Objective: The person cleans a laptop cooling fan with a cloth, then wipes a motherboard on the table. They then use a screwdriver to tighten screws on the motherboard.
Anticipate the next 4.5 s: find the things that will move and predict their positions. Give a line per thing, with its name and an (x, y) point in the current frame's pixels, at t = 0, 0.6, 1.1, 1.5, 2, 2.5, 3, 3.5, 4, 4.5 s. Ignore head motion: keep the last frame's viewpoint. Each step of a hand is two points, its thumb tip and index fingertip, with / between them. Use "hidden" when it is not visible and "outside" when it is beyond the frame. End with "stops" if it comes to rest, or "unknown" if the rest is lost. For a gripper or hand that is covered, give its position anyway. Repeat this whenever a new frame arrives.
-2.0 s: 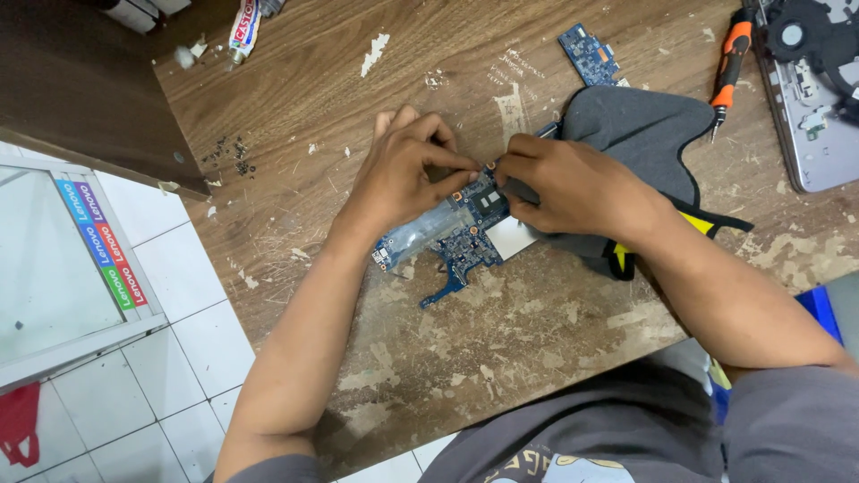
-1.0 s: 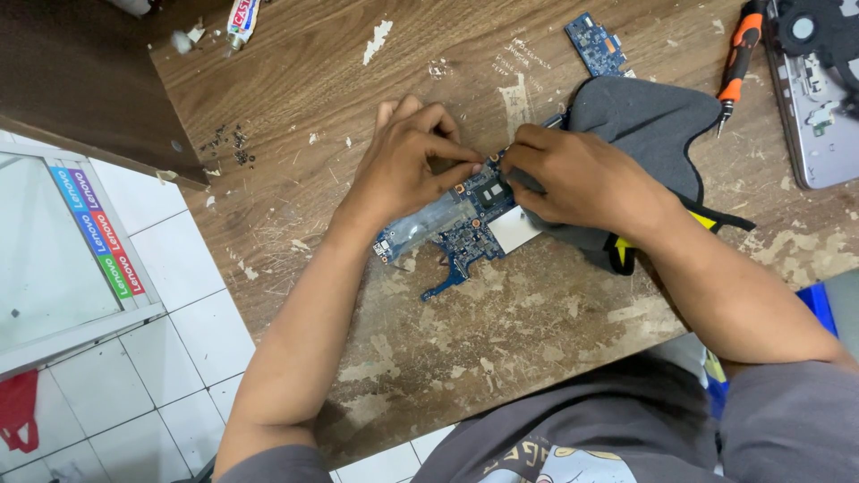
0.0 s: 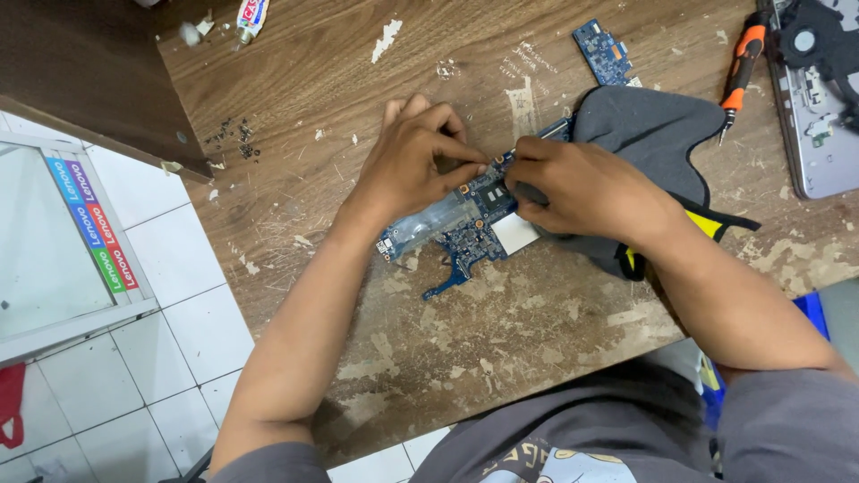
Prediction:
gray and yellow cloth: (644, 168) (638, 167) (640, 169) (635, 165) (631, 166) (633, 168) (620, 172) (625, 173) (640, 167) (635, 164)
right hand: (523, 202)/(519, 189) (509, 190)/(508, 175) (513, 196)/(513, 180) (511, 184)/(504, 175) (513, 185)/(498, 179) (508, 188)/(504, 188) (491, 197)/(486, 192) (503, 215)/(493, 204) (516, 204)/(510, 189) (507, 210)/(504, 198)

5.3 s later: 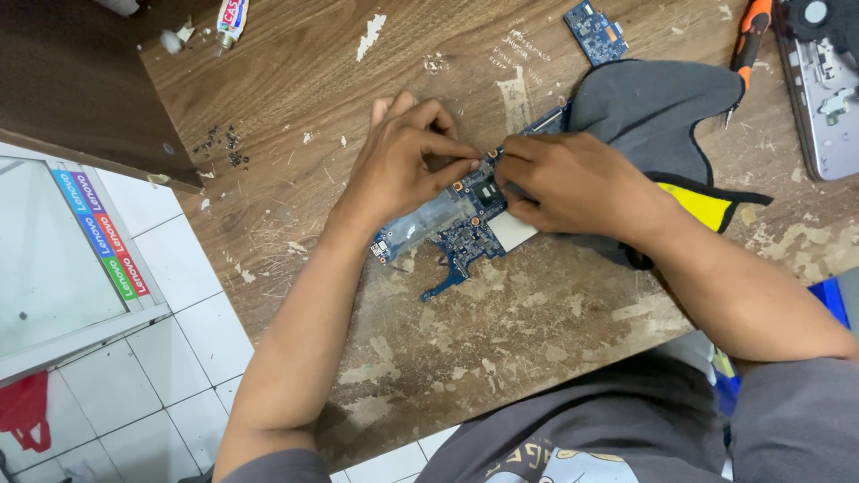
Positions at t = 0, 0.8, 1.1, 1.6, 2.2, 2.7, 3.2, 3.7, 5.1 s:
gray and yellow cloth: (647, 152) (652, 152) (651, 155) (649, 154) (650, 156) (645, 157) (644, 159) (651, 160) (632, 164)

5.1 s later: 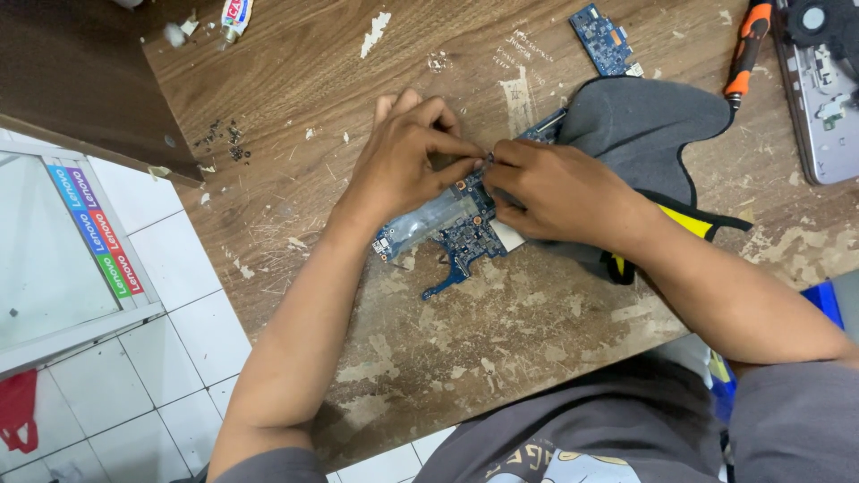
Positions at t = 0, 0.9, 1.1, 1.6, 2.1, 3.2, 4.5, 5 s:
gray and yellow cloth: (634, 164) (641, 162) (659, 155) (652, 157) (653, 158) (642, 158) (646, 159) (649, 152)
right hand: (500, 199)/(505, 192) (510, 209)/(514, 202) (528, 189)/(527, 187) (513, 181)/(514, 175) (512, 175)/(514, 169) (495, 187)/(496, 177) (500, 186)/(500, 175) (500, 185)/(502, 172)

